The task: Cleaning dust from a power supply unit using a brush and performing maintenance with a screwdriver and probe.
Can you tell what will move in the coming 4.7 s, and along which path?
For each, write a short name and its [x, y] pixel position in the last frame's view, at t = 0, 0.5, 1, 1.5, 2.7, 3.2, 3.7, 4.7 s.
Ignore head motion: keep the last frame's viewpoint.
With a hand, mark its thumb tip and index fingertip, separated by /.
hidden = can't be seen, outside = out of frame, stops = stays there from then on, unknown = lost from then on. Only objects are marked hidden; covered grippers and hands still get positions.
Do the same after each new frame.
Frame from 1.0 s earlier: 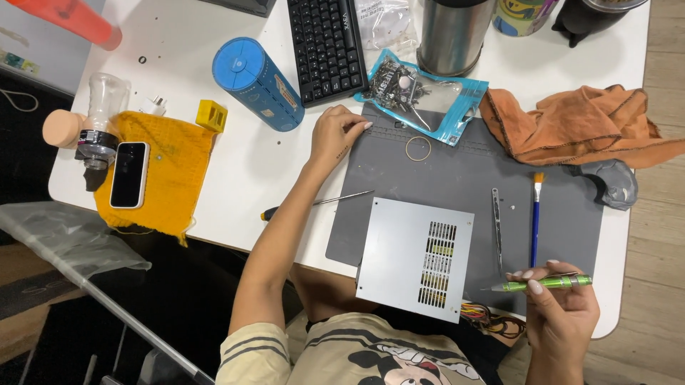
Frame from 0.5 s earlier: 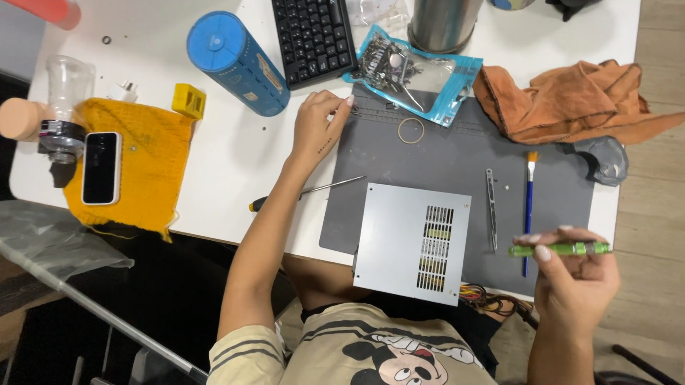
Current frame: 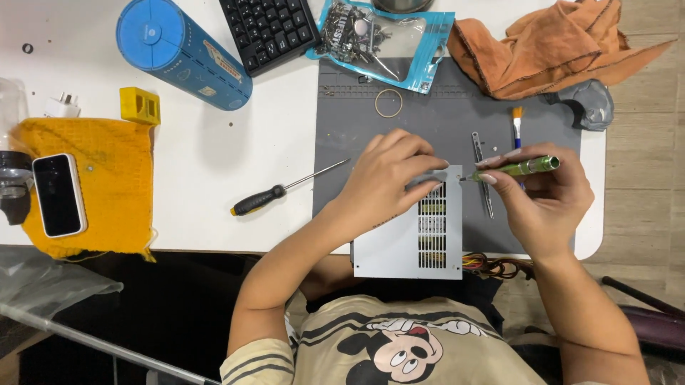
green precision screwdriver: [516, 169] [495, 173] [490, 166] [486, 162] [486, 152] [476, 165] hidden hidden
left hand: [437, 185]/[444, 168] [437, 180]/[442, 167] [454, 162]/[479, 145] [461, 155]/[506, 161] [453, 163]/[498, 163] [465, 172]/[508, 168] [461, 164]/[515, 163] [472, 178]/[508, 171]
right hand: [485, 170]/[518, 162] [461, 178]/[496, 167] [467, 172]/[472, 159] [457, 177]/[469, 164] [453, 153]/[473, 140] [484, 173]/[479, 161] [469, 165]/[469, 163] [464, 186]/[466, 177]

